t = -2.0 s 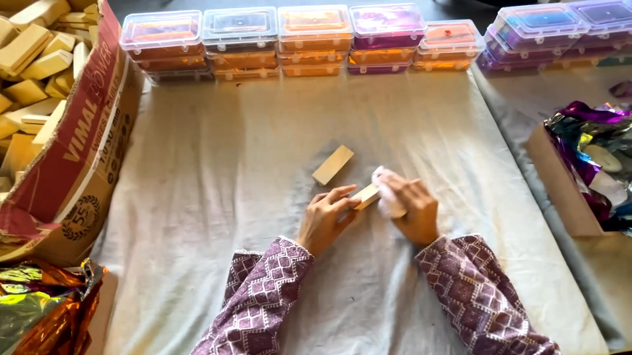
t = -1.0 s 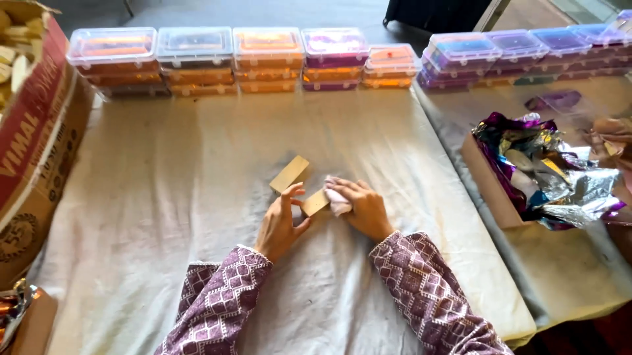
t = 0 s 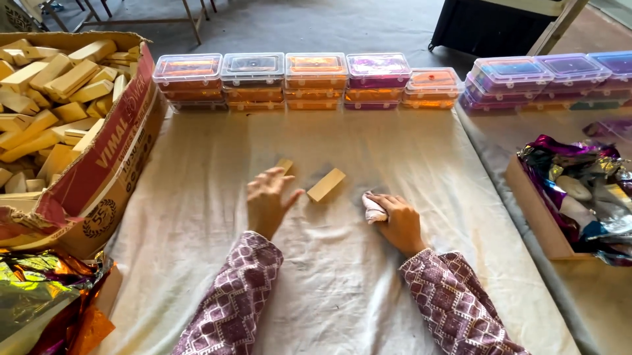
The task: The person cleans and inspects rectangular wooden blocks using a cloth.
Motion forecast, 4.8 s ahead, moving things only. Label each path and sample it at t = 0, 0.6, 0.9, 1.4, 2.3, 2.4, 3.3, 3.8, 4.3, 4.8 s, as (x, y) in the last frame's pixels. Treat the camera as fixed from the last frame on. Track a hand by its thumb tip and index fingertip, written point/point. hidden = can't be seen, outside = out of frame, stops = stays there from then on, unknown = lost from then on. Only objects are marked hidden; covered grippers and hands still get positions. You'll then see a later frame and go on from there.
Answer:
rectangular wooden block: (326, 184) (358, 204) (352, 204) (349, 199) (347, 199) (352, 194) (354, 194) (350, 195) stops
pale pink cloth: (373, 208) (366, 202) (373, 202) (367, 205) (367, 205) (355, 215) (360, 210) (364, 206) (377, 201) (377, 198)
left hand: (303, 192)/(288, 177) (347, 219)/(338, 192) (347, 218)/(333, 190) (349, 217)/(335, 188) stops
right hand: (370, 215)/(368, 193) (370, 211)/(361, 188) (371, 209)/(361, 191) (368, 212)/(358, 194) (368, 212)/(359, 195) (360, 222)/(345, 202) (365, 216)/(351, 198) (367, 213)/(354, 196) (376, 209)/(367, 190) (377, 208)/(367, 187)

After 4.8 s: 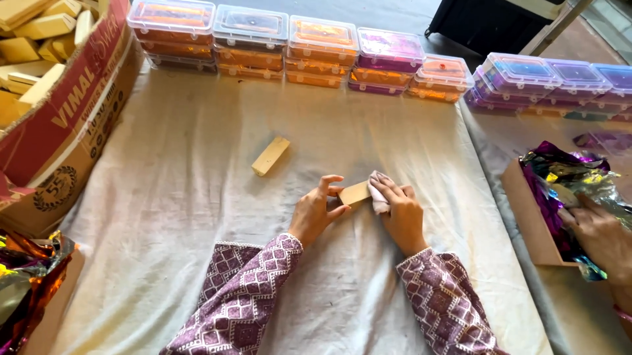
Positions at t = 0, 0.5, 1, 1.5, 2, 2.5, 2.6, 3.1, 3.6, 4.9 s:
rectangular wooden block: (358, 192) (359, 192) (370, 186) (369, 189) (362, 191) (360, 190) stops
right hand: (376, 203)/(369, 180) (376, 203)/(369, 179) (372, 206)/(364, 179) (387, 197)/(385, 169) (369, 209)/(360, 185) (381, 200)/(375, 173) (382, 202)/(378, 172) (370, 204)/(363, 179) stops

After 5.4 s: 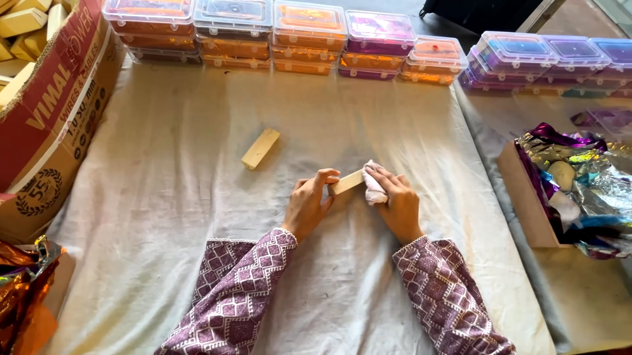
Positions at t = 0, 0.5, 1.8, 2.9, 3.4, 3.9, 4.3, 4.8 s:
pale pink cloth: (374, 183) (356, 199) (363, 196) (356, 199) (373, 188) (374, 187) (373, 188) (345, 204)
left hand: (334, 196)/(334, 172) (344, 204)/(334, 187) (342, 205)/(332, 190) (340, 205)/(331, 189) (341, 203)/(337, 185) (341, 203)/(336, 186) (339, 200)/(337, 184) (328, 198)/(328, 175)
right hand: (369, 191)/(366, 168) (360, 207)/(351, 182) (361, 207)/(360, 184) (357, 213)/(351, 188) (365, 198)/(366, 178) (367, 197)/(367, 178) (368, 195)/(368, 177) (347, 212)/(335, 190)

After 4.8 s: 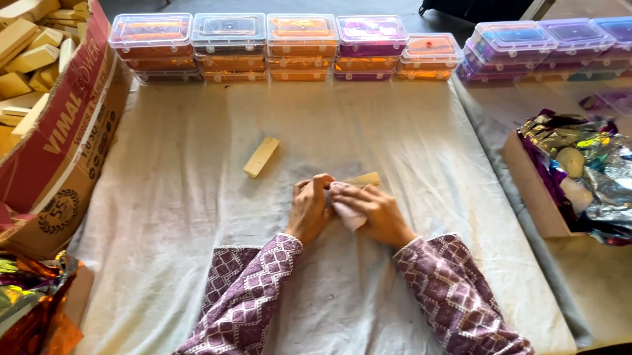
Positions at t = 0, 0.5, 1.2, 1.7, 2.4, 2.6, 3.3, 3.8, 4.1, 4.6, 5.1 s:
rectangular wooden block: (355, 184) (354, 184) (351, 183) (350, 184) (347, 187) (353, 185) (348, 189) (347, 191) (349, 188) (341, 193) (341, 193)
pale pink cloth: (347, 205) (354, 197) (347, 202) (342, 205) (366, 188) (345, 204) (369, 185) (363, 193) (358, 193) (360, 188) (347, 177)
left hand: (331, 201)/(329, 178) (334, 199)/(328, 178) (338, 202)/(328, 175) (337, 203)/(327, 175) (341, 203)/(331, 177) (336, 203)/(329, 177) (337, 204)/(341, 189) (338, 205)/(335, 178) (338, 204)/(330, 170) (353, 210)/(338, 167) (335, 188)/(325, 176)
right hand: (349, 214)/(336, 192) (354, 204)/(346, 181) (350, 212)/(339, 186) (343, 212)/(333, 186) (363, 197)/(357, 173) (348, 216)/(332, 189) (366, 193)/(364, 169) (359, 203)/(353, 180) (359, 207)/(349, 182) (359, 203)/(367, 183) (353, 208)/(376, 178)

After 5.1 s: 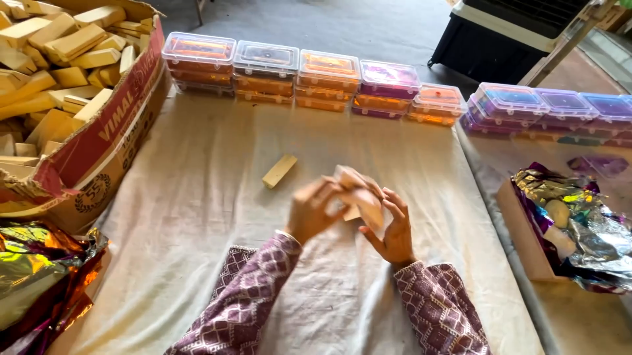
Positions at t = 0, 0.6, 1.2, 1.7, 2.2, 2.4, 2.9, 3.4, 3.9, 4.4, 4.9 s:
rectangular wooden block: (279, 171) (279, 171) (282, 168) (359, 206) (360, 205) (359, 206) (359, 208) (358, 209) (356, 204) (356, 203) (348, 200)
pale pink cloth: (359, 195) (202, 157) (190, 161) stops
left hand: (347, 204)/(340, 191) (205, 164)/(173, 144) (287, 174)/(284, 164) (342, 191)/(347, 195) (345, 220)/(348, 203) (344, 219)/(346, 203) (344, 221)/(347, 196) (342, 222)/(346, 192) (339, 216)/(342, 184) (338, 215)/(338, 179) (332, 225)/(328, 170)
right hand: (360, 226)/(385, 199) (366, 218)/(369, 194) (358, 221)/(361, 199) (363, 218)/(375, 193) (364, 218)/(368, 198) (364, 219)/(367, 200) (363, 224)/(368, 201) (366, 223)/(369, 202) (366, 220)/(370, 197) (367, 218)/(371, 195) (366, 219)/(381, 186)

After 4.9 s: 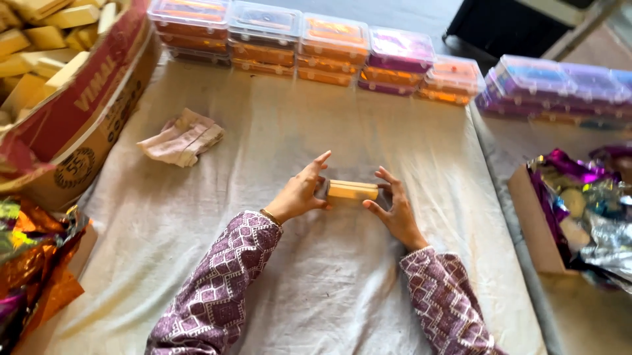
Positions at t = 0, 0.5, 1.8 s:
left hand: (330, 208)/(327, 151) (394, 331)/(398, 283) unknown
right hand: (366, 203)/(383, 169) (402, 180)/(402, 163) (240, 205)/(252, 207)

